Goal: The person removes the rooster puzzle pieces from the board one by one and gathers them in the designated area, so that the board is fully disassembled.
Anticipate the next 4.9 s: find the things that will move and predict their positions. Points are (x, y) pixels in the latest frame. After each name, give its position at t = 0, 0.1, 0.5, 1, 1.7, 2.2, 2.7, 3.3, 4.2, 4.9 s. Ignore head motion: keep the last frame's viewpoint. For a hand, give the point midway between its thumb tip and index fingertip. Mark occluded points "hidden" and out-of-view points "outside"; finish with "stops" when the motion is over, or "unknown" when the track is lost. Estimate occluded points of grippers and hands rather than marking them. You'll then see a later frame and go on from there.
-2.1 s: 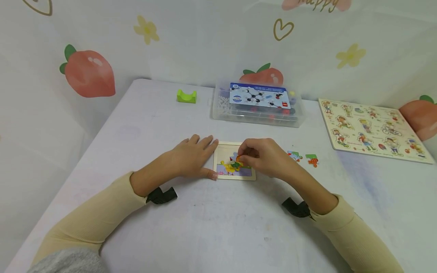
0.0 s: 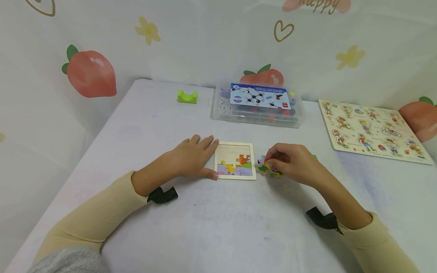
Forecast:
puzzle piece with green tail feathers: (264, 165) (267, 166) (273, 168) (284, 168) (296, 171) (296, 173) (297, 177) stops
right hand: (266, 164) (269, 164) (275, 166) (288, 166) (299, 170) (299, 170) (282, 167) (247, 165) (248, 158) (250, 159)

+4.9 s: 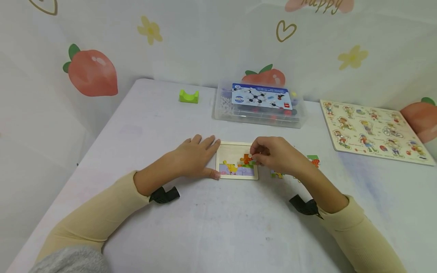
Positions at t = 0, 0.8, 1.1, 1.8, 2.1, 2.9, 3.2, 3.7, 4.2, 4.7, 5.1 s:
orange rooster body puzzle piece: (247, 160) (262, 163) (267, 164) (280, 165) (285, 167) (293, 169) (300, 169) (311, 170) (318, 174) stops
right hand: (251, 159) (266, 161) (271, 163) (284, 165) (290, 167) (299, 169) (305, 170) (316, 169) (322, 173) stops

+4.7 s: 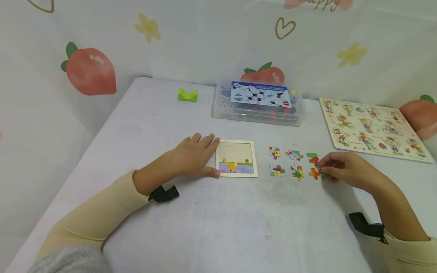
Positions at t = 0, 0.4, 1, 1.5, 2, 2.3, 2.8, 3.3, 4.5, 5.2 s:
purple corner puzzle piece with red logo: (224, 167) (224, 167) (224, 167) (224, 167) (224, 167) (224, 167) (224, 166) (225, 167) (230, 169) (237, 172)
right hand: (320, 172) (319, 172) (310, 171) (271, 170) (229, 168) (229, 169) (229, 166) (228, 166) (235, 168) (242, 172)

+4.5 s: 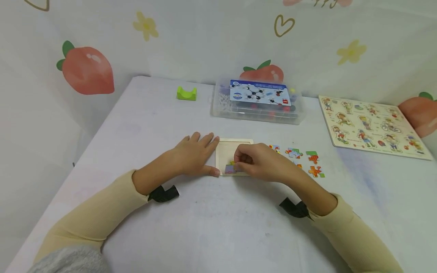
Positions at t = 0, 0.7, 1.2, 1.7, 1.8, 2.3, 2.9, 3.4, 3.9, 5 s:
purple corner puzzle piece with red logo: (230, 168) (237, 171) (239, 172) (240, 172) (242, 172) (249, 174) (252, 174) (252, 175) (252, 174) (267, 183)
right hand: (235, 167) (242, 171) (245, 172) (246, 172) (247, 172) (254, 174) (258, 174) (259, 175) (257, 173) (272, 180)

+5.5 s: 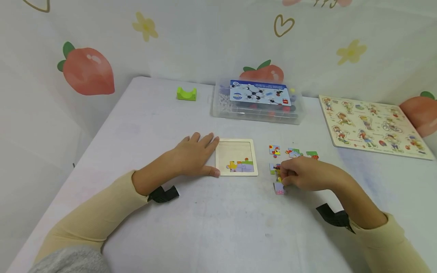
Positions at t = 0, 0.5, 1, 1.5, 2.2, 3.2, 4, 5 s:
puzzle piece with yellow chick body: (234, 167) (234, 167) (234, 167) (234, 167) (235, 167) (248, 169) (271, 174) (297, 188)
right hand: (283, 185) (283, 188) (262, 170) (239, 170) (240, 166) (255, 168) (278, 176) (303, 187)

